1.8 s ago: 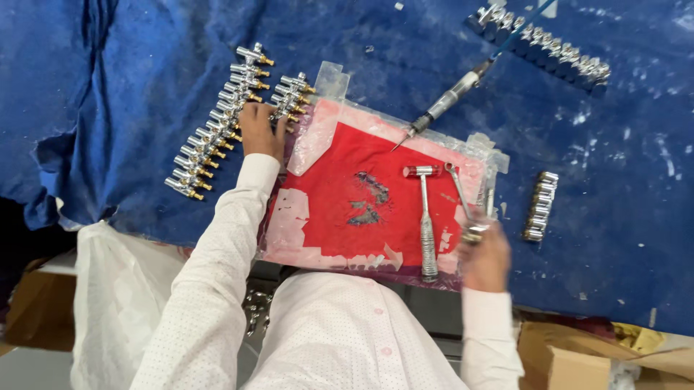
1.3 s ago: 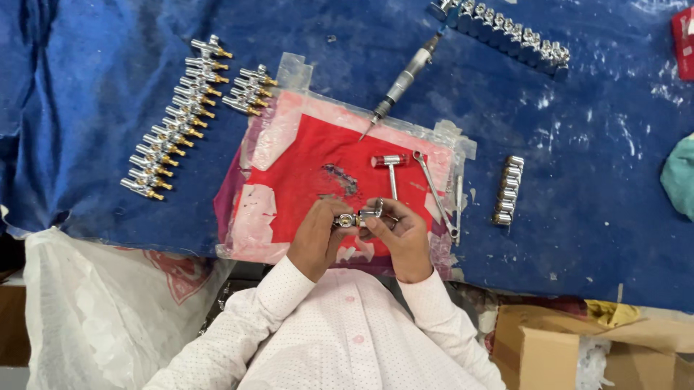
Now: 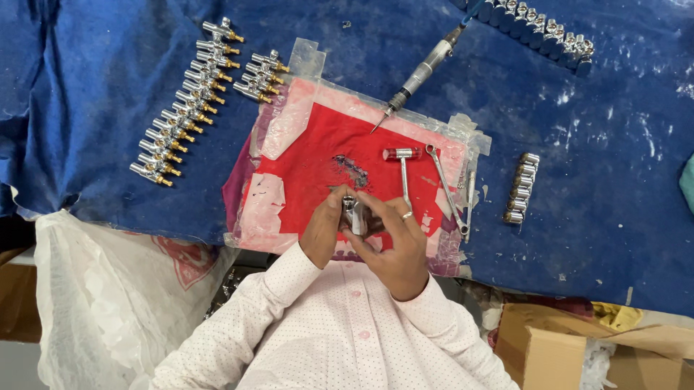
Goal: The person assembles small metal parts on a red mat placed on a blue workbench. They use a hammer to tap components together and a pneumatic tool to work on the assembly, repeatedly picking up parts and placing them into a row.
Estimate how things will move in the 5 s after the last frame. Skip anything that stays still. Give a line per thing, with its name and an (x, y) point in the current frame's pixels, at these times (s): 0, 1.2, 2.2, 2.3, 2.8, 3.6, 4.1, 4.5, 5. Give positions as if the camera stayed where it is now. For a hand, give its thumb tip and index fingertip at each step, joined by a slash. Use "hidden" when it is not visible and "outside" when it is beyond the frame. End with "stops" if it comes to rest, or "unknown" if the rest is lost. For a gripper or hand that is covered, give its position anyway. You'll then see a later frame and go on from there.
pneumatic screwdriver: (420, 74) (419, 79) (423, 189) (420, 188) (410, 184) (412, 81) stops
chrome valve body with brass stem: (349, 206) (338, 225) (348, 220) (350, 218) (349, 218) (322, 212) (380, 198) (481, 39) (485, 37)
chrome valve body with brass stem: (253, 92) (253, 92) (253, 92) (253, 92) (253, 92) (253, 92) (253, 92) (253, 92) (273, 94)
chrome tap handle: (357, 219) (345, 236) (355, 208) (356, 207) (354, 209) (343, 208) (402, 200) (476, 56) (483, 51)
left hand: (331, 195)/(359, 200) (357, 249)/(346, 225) (346, 198)/(359, 215) (347, 197)/(360, 215) (346, 198)/(358, 213) (331, 216)/(324, 207) (371, 212)/(367, 186) (317, 181)/(316, 170) (265, 111)/(261, 98)
right hand: (348, 232)/(360, 193) (422, 89)/(424, 89) (377, 177)/(384, 195) (375, 176)/(384, 195) (366, 175)/(376, 193) (382, 160)/(384, 143) (397, 209)/(402, 196) (477, 61)/(476, 49) (527, 226)/(541, 211)

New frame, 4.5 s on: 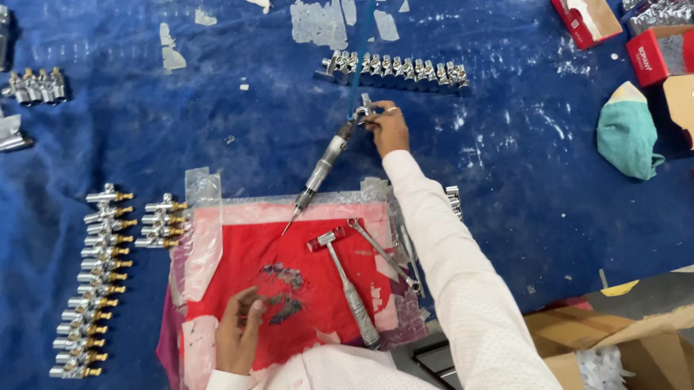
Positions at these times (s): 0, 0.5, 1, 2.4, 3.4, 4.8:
red-tipped metal hammer: (346, 284) (346, 284) (346, 284) (346, 284) (358, 282) (343, 267)
chrome valve body with brass stem: (156, 242) (179, 238) (183, 278) (274, 349) (281, 312) outside
chrome tap handle: (468, 255) (468, 255) (497, 276) (283, 375) (299, 314) (274, 382)
left hand: (258, 304)/(255, 290) (185, 248)/(174, 239) (188, 263)/(182, 270) (251, 340)/(293, 326) (307, 321)/(286, 296) outside/(278, 364)
right hand: (372, 124)/(366, 116) (480, 257)/(487, 238) (511, 268)/(508, 270) outside/(285, 349) (356, 296)/(353, 265) (321, 182)/(330, 172)

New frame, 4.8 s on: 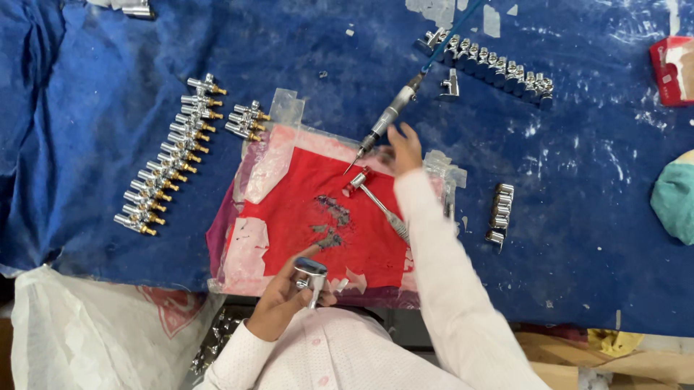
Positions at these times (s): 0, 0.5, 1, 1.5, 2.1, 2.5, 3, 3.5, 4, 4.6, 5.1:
pneumatic screwdriver: (389, 115) (428, 212) (416, 223) (404, 218) (380, 151) (365, 119) stops
chrome valve body with brass stem: (312, 290) (328, 259) (339, 254) (339, 255) (286, 242) (359, 207) (456, 162) (454, 83) stops
chrome valve body with brass stem: (243, 131) (243, 131) (243, 131) (243, 131) (243, 131) (243, 131) (243, 131) (243, 131) (234, 130) (302, 213) (331, 250)
chrome tap handle: (310, 269) (335, 245) (345, 242) (343, 243) (295, 234) (366, 210) (462, 177) (452, 94) stops
chrome tap handle: (494, 237) (494, 237) (494, 237) (494, 237) (494, 237) (494, 237) (494, 237) (494, 237) (489, 240) (442, 220) (345, 240)
left hand: (310, 291)/(315, 258) (323, 238)/(340, 255) (337, 232)/(349, 250) (336, 236)/(349, 251) (312, 222)/(313, 225) (360, 213)/(354, 206) (329, 240)/(327, 218) (293, 215)/(290, 202) (236, 136)/(227, 127) (301, 211)/(299, 206) (330, 254)/(328, 239)
right hand: (392, 127)/(399, 124) (412, 202)/(409, 206) (367, 213)/(373, 229) (364, 207)/(373, 225) (366, 145)/(368, 162) (334, 252)/(329, 242) (450, 179)/(456, 174) (440, 106)/(461, 83) (484, 246)/(492, 234) (441, 216)/(432, 215) (346, 240)/(340, 228)

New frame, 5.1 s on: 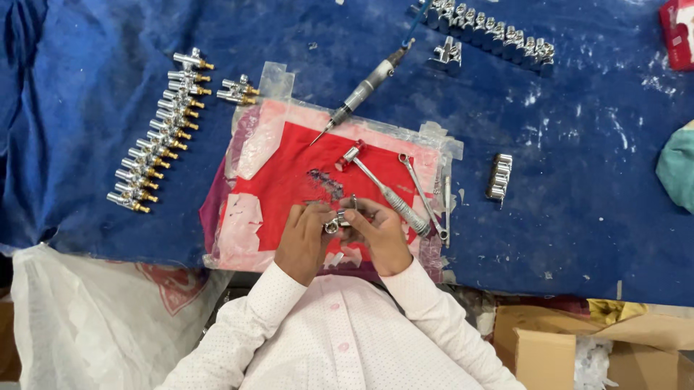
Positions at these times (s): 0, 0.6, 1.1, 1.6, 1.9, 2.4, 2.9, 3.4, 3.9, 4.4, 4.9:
pneumatic screwdriver: (362, 92) (362, 92) (362, 92) (362, 92) (363, 98) (456, 198) (404, 196) (389, 203) (367, 104) (362, 82) (362, 82)
chrome valve body with brass stem: (333, 225) (308, 219) (316, 216) (304, 221) (293, 252) (325, 235) (331, 233) (332, 235) (290, 216) (349, 236) (473, 54)
chrome tap handle: (347, 217) (380, 211) (325, 224) (317, 224) (302, 255) (332, 224) (338, 222) (337, 225) (306, 206) (361, 227) (475, 70)
left hand: (333, 231)/(329, 215) (285, 197)/(319, 216) (300, 207)/(333, 213) (322, 241)/(323, 225) (317, 270)/(311, 258) (324, 217)/(341, 232) (329, 217)/(345, 232) (329, 219)/(343, 233) (307, 216)/(298, 207) (332, 241)/(339, 228) (298, 203)/(293, 187)
right hand: (348, 216)/(342, 205) (380, 222)/(395, 187) (317, 241)/(324, 200) (375, 182)/(376, 154) (358, 89)/(356, 93) (405, 202)/(405, 207) (356, 189)/(364, 209) (347, 191)/(357, 207) (354, 98)/(353, 98) (354, 227)/(346, 223) (460, 80)/(474, 70)

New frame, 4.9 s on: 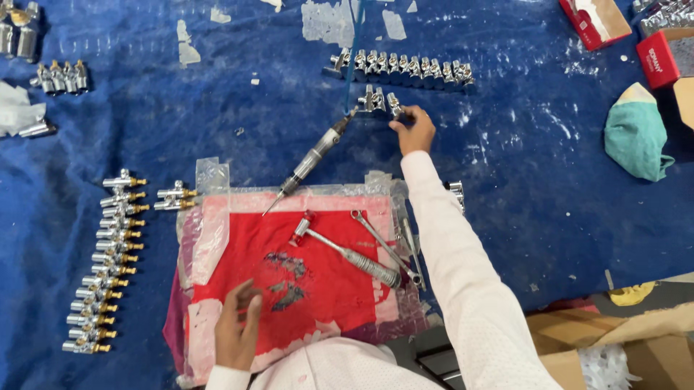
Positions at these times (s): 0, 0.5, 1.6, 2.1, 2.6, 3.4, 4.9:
red-tipped metal hammer: (344, 251) (344, 251) (344, 251) (344, 251) (344, 251) (344, 251) (316, 266)
chrome valve body with brass stem: (394, 104) (366, 111) stops
chrome valve body with brass stem: (173, 204) (184, 217) (277, 336) (257, 358) (251, 336) (228, 312) (255, 286)
chrome tap handle: (401, 116) (373, 115) stops
chrome tap handle: (457, 229) (457, 229) (299, 304) (268, 340) (284, 327) (314, 304) (276, 288)
left hand: (258, 300)/(251, 283) (189, 218)/(175, 207) (285, 332)/(273, 323) (255, 319)/(270, 342) (244, 317)/(262, 325) (202, 300)/(254, 296) (282, 300)/(249, 267)
right hand: (392, 126)/(401, 115) (460, 229)/(467, 215) (296, 313)/(292, 302) (281, 343)/(265, 358) (321, 247)/(319, 230) (307, 322)/(320, 280) (338, 272)/(345, 261)

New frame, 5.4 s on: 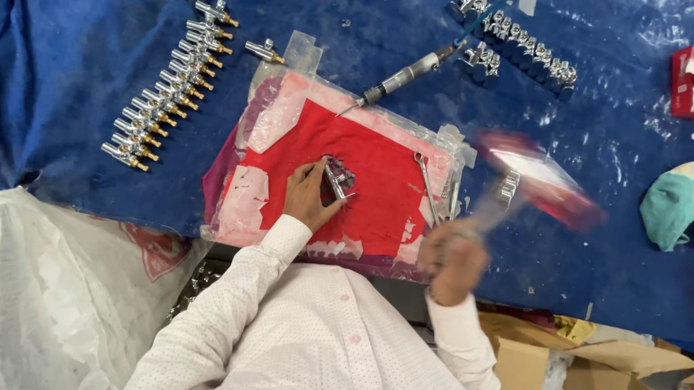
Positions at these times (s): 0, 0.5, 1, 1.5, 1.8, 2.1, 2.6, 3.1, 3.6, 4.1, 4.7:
pneumatic screwdriver: (398, 80) (398, 80) (398, 80) (405, 76) (410, 181) (450, 214) (406, 187) (396, 193) (402, 115) (399, 52) (399, 52)
red-tipped metal hammer: (493, 211) (408, 204) (383, 202) stops
chrome valve body with brass stem: (333, 179) (345, 189) (351, 222) (301, 267) (305, 239) (331, 216) (335, 219) (336, 219) (301, 192) (331, 199) (386, 181)
chrome tap handle: (340, 195) (352, 203) (364, 207) (303, 241) (312, 220) (338, 204) (342, 207) (340, 206) (324, 189) (345, 211) (393, 197)
left hand: (345, 202)/(325, 157) (354, 209)/(341, 165) (339, 228)/(344, 219) (292, 264)/(317, 236) (302, 208)/(320, 226) (329, 197)/(339, 216) (333, 200)/(343, 220) (332, 200)/(342, 220) (310, 201)/(309, 185) (328, 214)/(340, 199) (356, 200)/(358, 172)
right hand: (464, 244)/(436, 245) (392, 223)/(402, 207) (364, 211)/(361, 193) (403, 68)/(398, 70) (414, 163)/(407, 171) (393, 201)/(397, 212) (361, 177)/(367, 197) (363, 175)/(367, 194) (382, 122)/(371, 121) (339, 225)/(359, 204) (391, 211)/(401, 197)

